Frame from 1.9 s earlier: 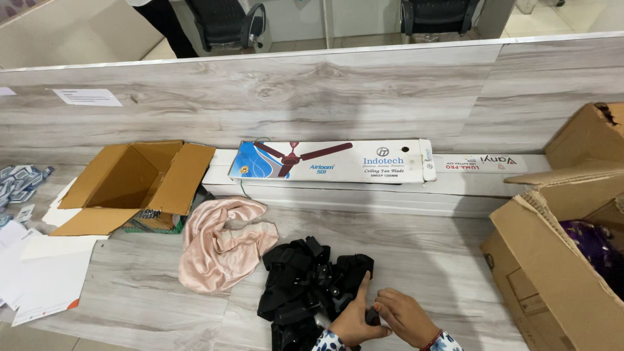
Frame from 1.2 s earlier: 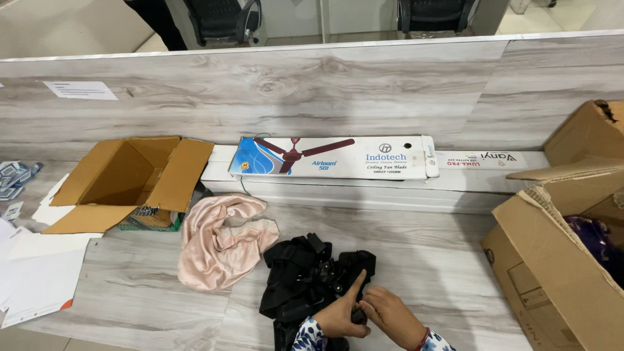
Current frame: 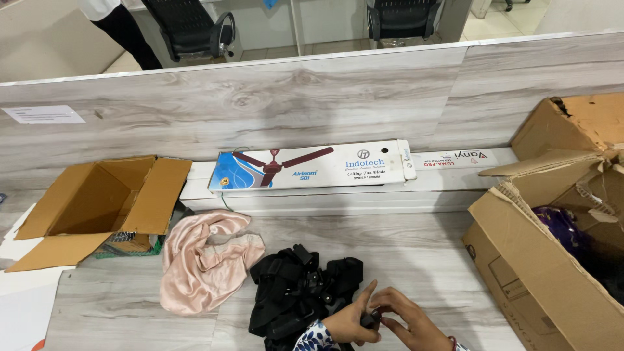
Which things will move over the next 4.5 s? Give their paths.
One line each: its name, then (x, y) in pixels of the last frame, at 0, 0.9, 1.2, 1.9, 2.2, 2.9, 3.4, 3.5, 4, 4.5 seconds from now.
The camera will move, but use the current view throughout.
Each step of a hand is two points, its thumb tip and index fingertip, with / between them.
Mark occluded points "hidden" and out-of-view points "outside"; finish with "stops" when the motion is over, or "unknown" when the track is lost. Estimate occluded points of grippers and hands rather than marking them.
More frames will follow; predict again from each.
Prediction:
small rolled black strap: (370, 319) (382, 319) (398, 318) (514, 322) outside outside hidden hidden hidden hidden
black camera mount strap: (343, 274) (343, 274) (343, 274) (343, 274) (343, 274) (343, 274) (343, 274) (343, 274) (337, 289) (392, 280)
left hand: (376, 337)/(367, 282) (389, 334)/(385, 286) (407, 338)/(415, 290) (521, 336)/(517, 260) outside outside (458, 330)/(452, 306) (432, 340)/(427, 315) (333, 324)/(330, 306) (343, 305)/(340, 286)
right hand: (380, 322)/(371, 307) (389, 323)/(382, 308) (404, 322)/(413, 315) (506, 336)/(526, 315) outside outside (449, 297)/(447, 287) (416, 295)/(416, 287) (353, 285)/(346, 275) (399, 262)/(405, 262)

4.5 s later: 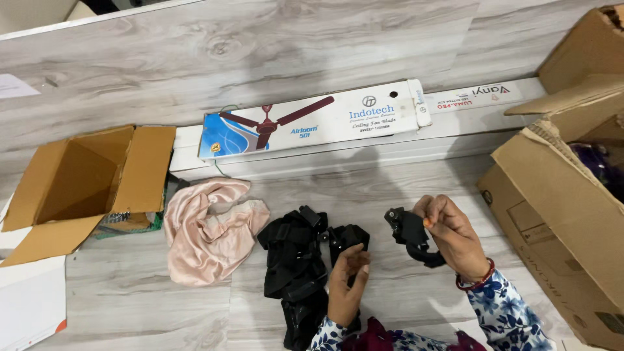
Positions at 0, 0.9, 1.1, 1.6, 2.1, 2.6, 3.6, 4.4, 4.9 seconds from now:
black camera mount strap: (413, 234) (401, 247) (399, 246) (392, 244) (394, 244) (396, 243) (413, 250) (408, 244) (407, 245)
left hand: (365, 265)/(359, 245) (418, 264)/(403, 243) (413, 255)/(387, 227) (403, 254)/(385, 237) (407, 253)/(388, 232) (403, 254)/(390, 229) (390, 245)/(396, 230) (396, 247)/(401, 231) (397, 246)/(401, 229)
right hand: (426, 221)/(434, 221) (419, 265)/(410, 230) (412, 259)/(406, 228) (410, 249)/(411, 233) (415, 253)/(424, 250) (421, 247)/(424, 242) (401, 257)/(401, 240) (408, 258)/(409, 235) (404, 256)/(405, 241)

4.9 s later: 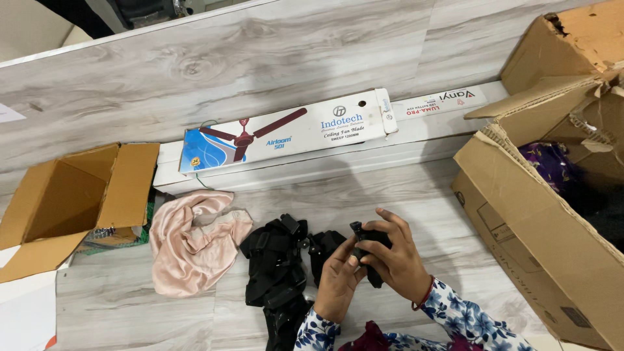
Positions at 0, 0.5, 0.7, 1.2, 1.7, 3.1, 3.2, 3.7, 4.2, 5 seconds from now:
black camera mount strap: (371, 250) (383, 269) (377, 264) (388, 279) (393, 278) (341, 274) (342, 271) (408, 234) outside outside
left hand: (353, 250)/(361, 234) (371, 276)/(367, 249) (377, 277)/(365, 246) (384, 289)/(380, 255) (372, 278)/(377, 248) (348, 271)/(326, 249) (336, 274)/(326, 250) (383, 269)/(380, 244) (535, 283)/(549, 278) outside
right hand: (360, 259)/(360, 245) (373, 253)/(365, 245) (375, 254)/(370, 239) (393, 262)/(386, 255) (413, 297)/(390, 226) (342, 315)/(341, 257) (342, 320)/(340, 255) (403, 255)/(407, 224) outside outside

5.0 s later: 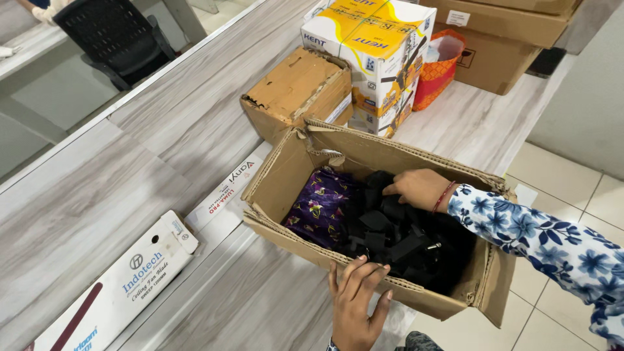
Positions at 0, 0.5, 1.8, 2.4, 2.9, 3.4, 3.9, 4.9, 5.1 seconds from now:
black camera mount strap: (395, 203) (374, 202) hidden hidden hidden hidden hidden hidden hidden
left hand: (389, 294)/(385, 269) (381, 301)/(379, 271) outside outside outside outside outside outside outside
right hand: (402, 203)/(386, 194) (405, 203)/(374, 184) outside outside outside outside outside/(242, 335) outside/(251, 331) outside/(234, 348)

